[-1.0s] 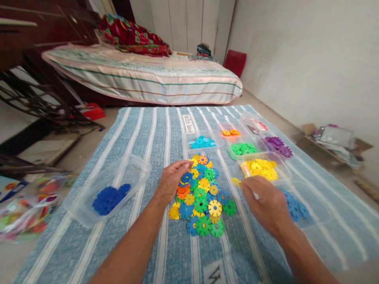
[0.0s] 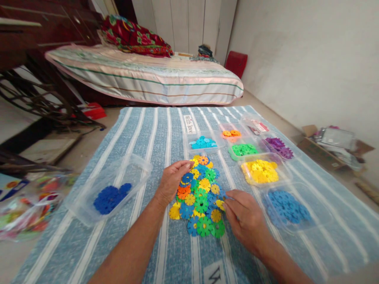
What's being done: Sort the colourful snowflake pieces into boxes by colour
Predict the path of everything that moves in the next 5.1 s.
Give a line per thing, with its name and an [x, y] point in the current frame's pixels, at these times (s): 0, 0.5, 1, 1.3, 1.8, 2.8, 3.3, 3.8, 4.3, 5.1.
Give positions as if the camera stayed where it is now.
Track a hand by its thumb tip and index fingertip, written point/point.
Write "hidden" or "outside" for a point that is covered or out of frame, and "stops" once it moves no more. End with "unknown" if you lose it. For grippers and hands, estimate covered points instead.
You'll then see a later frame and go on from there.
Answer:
blue snowflake piece: [223, 196] [226, 199] [255, 190] [276, 184] hidden hidden hidden hidden hidden hidden
blue snowflake piece: [188, 178] [188, 178] [188, 178] [188, 178] [184, 175] [183, 176] [233, 188] hidden hidden hidden
yellow snowflake piece: hidden hidden hidden hidden hidden [194, 174] [194, 174] [194, 174] [192, 174] [203, 170]
left hand: [191, 165]/[193, 163] [191, 165]/[193, 163] [190, 165]/[192, 164] [192, 163]/[194, 164] [194, 175]/[192, 169] [183, 179]/[185, 180] [229, 188]/[235, 187] [239, 180]/[241, 183] [188, 179]/[187, 178] [204, 170]/[197, 171]
right hand: [229, 205]/[223, 204] [226, 201]/[225, 197] [232, 201]/[225, 200] [279, 192]/[278, 188] [226, 194]/[222, 196] [225, 185]/[221, 188] [225, 185]/[221, 189] unknown

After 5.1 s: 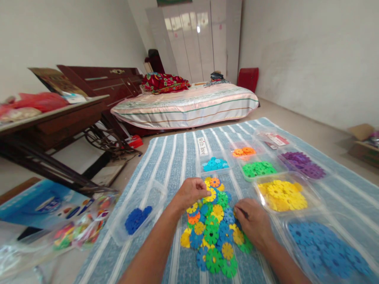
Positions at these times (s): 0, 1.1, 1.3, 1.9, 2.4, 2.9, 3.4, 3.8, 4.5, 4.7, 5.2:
yellow snowflake piece: [210, 194] [193, 207] [196, 206] hidden hidden hidden hidden hidden hidden hidden hidden
left hand: [213, 194]/[207, 194] [194, 211]/[190, 208] [201, 202]/[196, 205] [244, 190]/[245, 190] [206, 188]/[202, 189] [208, 184]/[207, 188] [238, 184]/[240, 186] [216, 184]/[213, 183] [216, 185]/[215, 183] stops

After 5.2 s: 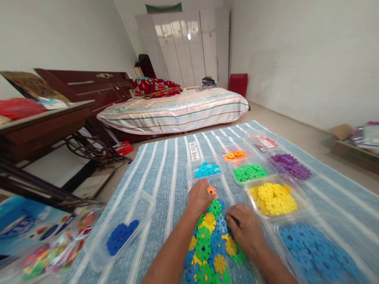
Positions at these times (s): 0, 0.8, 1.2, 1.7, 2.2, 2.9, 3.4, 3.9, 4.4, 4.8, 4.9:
yellow snowflake piece: hidden hidden hidden hidden [194, 196] [193, 192] [222, 189] hidden hidden hidden hidden
yellow snowflake piece: hidden hidden hidden hidden [200, 186] [200, 186] [200, 186] [200, 186] [211, 187] [219, 187] [223, 188]
left hand: [210, 195]/[209, 190] [226, 148]/[226, 149] [214, 191]/[213, 192] [213, 188]/[214, 190] [244, 205]/[246, 212] [193, 195]/[191, 196] [223, 191]/[223, 190] [222, 186]/[223, 190] [202, 186]/[200, 190] [203, 184]/[203, 189] [221, 185]/[221, 192]

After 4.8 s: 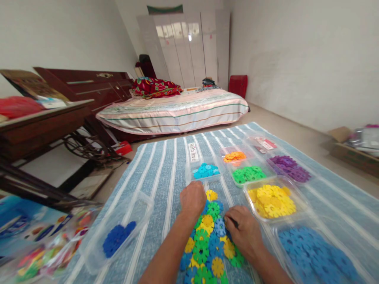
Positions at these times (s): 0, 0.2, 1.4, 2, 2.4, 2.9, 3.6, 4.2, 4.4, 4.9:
yellow snowflake piece: [211, 195] [211, 195] [211, 194] [215, 191] [216, 189] [229, 189] [247, 189] hidden hidden hidden
yellow snowflake piece: hidden hidden [207, 221] [207, 221] [207, 221] hidden hidden [210, 222] [209, 222] [244, 199]
left hand: [201, 186]/[202, 191] [219, 187]/[220, 194] [208, 197]/[207, 195] [210, 189]/[209, 193] [215, 183]/[214, 188] [215, 190]/[215, 190] [239, 188]/[240, 188] [208, 224]/[206, 224] [207, 223]/[207, 220] [238, 198]/[235, 200]

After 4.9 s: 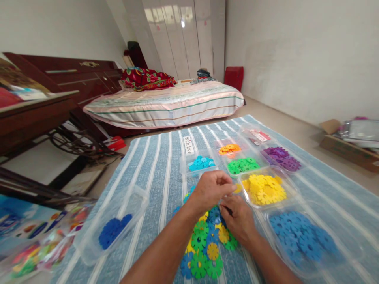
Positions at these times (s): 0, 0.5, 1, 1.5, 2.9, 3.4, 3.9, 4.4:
blue snowflake piece: hidden hidden hidden hidden [202, 193] [202, 193] [211, 196] hidden
left hand: [232, 188]/[229, 190] [208, 202]/[206, 201] [213, 195]/[211, 195] [214, 182]/[215, 183] [198, 197]/[199, 196] [196, 206]/[195, 202] [213, 194]/[208, 193] [239, 207]/[242, 209]

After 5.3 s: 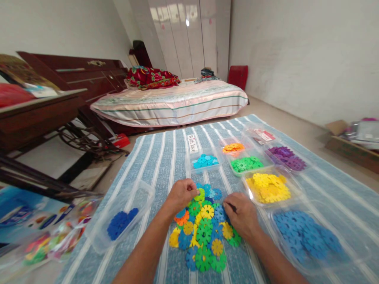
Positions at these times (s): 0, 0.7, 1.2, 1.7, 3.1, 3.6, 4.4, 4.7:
lime green snowflake piece: [200, 194] [209, 191] [136, 205] [146, 203] stops
light blue snowflake piece: hidden hidden hidden hidden [187, 203] [200, 178] hidden hidden
left hand: [199, 192]/[196, 194] [205, 187]/[204, 188] [133, 202]/[134, 204] [145, 196]/[146, 197] [185, 205]/[185, 207] [198, 180]/[199, 178] [196, 197]/[196, 196] [195, 195]/[194, 197]

